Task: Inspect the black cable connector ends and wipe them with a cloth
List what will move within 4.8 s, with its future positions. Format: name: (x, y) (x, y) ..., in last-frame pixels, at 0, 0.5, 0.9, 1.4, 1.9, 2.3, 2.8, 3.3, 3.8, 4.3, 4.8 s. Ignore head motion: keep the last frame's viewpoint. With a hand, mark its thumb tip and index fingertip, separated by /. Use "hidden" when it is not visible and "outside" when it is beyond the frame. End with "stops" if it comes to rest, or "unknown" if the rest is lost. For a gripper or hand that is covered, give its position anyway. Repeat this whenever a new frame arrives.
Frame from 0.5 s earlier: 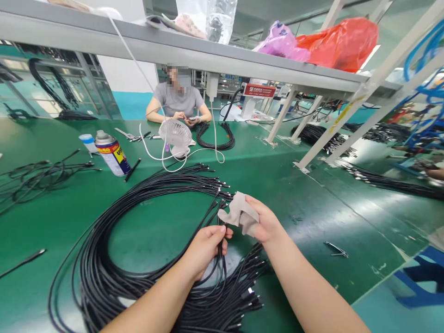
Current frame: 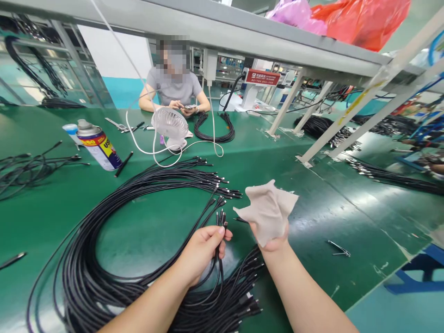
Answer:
light grey wiping cloth: (268, 209) (246, 220) (227, 229) (229, 226) (234, 229) (229, 228) (229, 223) (239, 217) (231, 229) (230, 234) (230, 227)
small bunch of black cables: (219, 240) (219, 238) (217, 254) (216, 255) (219, 255) (220, 255) (218, 255) (219, 247) (214, 244) stops
left hand: (227, 226)/(232, 237) (229, 226)/(232, 235) (231, 229)/(227, 247) (230, 227)/(229, 244) (232, 233)/(229, 247) (233, 232)/(229, 246) (230, 231)/(235, 242) (232, 231)/(230, 238) (233, 234)/(228, 236) (235, 236)/(225, 242) (233, 233)/(225, 238)

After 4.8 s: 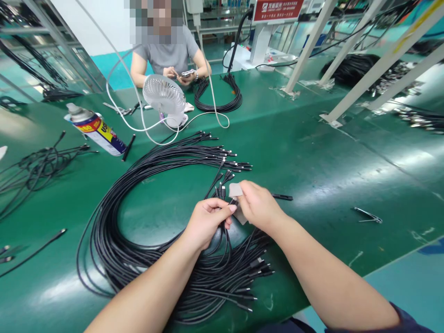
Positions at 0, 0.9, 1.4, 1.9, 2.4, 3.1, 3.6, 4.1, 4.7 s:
light grey wiping cloth: (237, 200) (239, 209) (241, 211) (243, 197) (238, 211) (245, 189) (241, 197) (245, 206) (244, 206)
left hand: (239, 206)/(232, 211) (239, 207)/(234, 212) (241, 211)/(235, 216) (239, 207)/(235, 211) (240, 207)/(234, 211) (243, 209)/(237, 213) (237, 203)/(234, 207) (244, 209)/(240, 215) (245, 211)/(242, 217)
right hand: (242, 192)/(243, 198) (232, 202)/(231, 206) (234, 210)/(235, 207) (241, 193)/(239, 193) (234, 196)/(240, 205) (244, 178)/(242, 186) (232, 193)/(236, 195) (230, 200)/(238, 203) (231, 208)/(235, 207)

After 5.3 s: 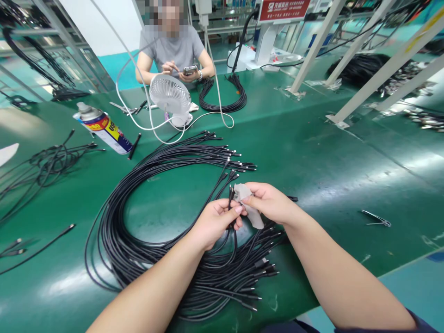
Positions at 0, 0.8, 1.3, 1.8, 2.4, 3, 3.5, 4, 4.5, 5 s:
light grey wiping cloth: (248, 203) (247, 198) (245, 196) (245, 194) (246, 202) (256, 188) (247, 184) (249, 189) (248, 195) (247, 196)
small bunch of black cables: (232, 217) (232, 215) (229, 214) (227, 213) (226, 216) (226, 211) (230, 211) (234, 213) (225, 209) (223, 209)
left hand: (248, 207)/(245, 213) (248, 207)/(246, 215) (245, 204)/(245, 215) (246, 208)/(234, 214) (242, 209)/(234, 215) (245, 207)/(232, 213) (248, 209)/(235, 214) (251, 215)/(233, 216) (243, 204)/(224, 208) (241, 202)/(223, 207)
right hand: (238, 199)/(239, 203) (240, 192)/(245, 198) (249, 189)/(249, 198) (244, 188)/(241, 196) (246, 192)/(254, 201) (256, 178)/(256, 190) (247, 178)/(242, 186) (245, 185)/(238, 193) (242, 192)/(241, 200) (241, 192)/(242, 197)

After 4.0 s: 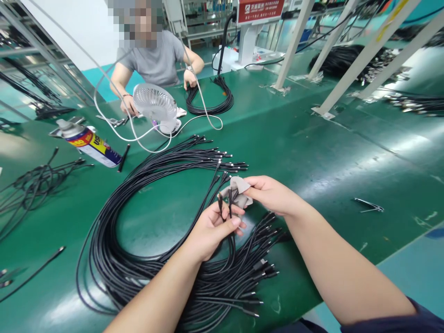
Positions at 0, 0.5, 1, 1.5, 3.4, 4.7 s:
light grey wiping cloth: (239, 191) (240, 197) (239, 198) (238, 197) (238, 198) (228, 186)
small bunch of black cables: (227, 217) (217, 214) (215, 214) (217, 214) (217, 214) (229, 220)
left hand: (242, 218)/(226, 220) (235, 207)/(218, 213) (233, 205)/(217, 212) (235, 205)/(228, 197) (237, 210)/(226, 207) (244, 219)/(243, 221)

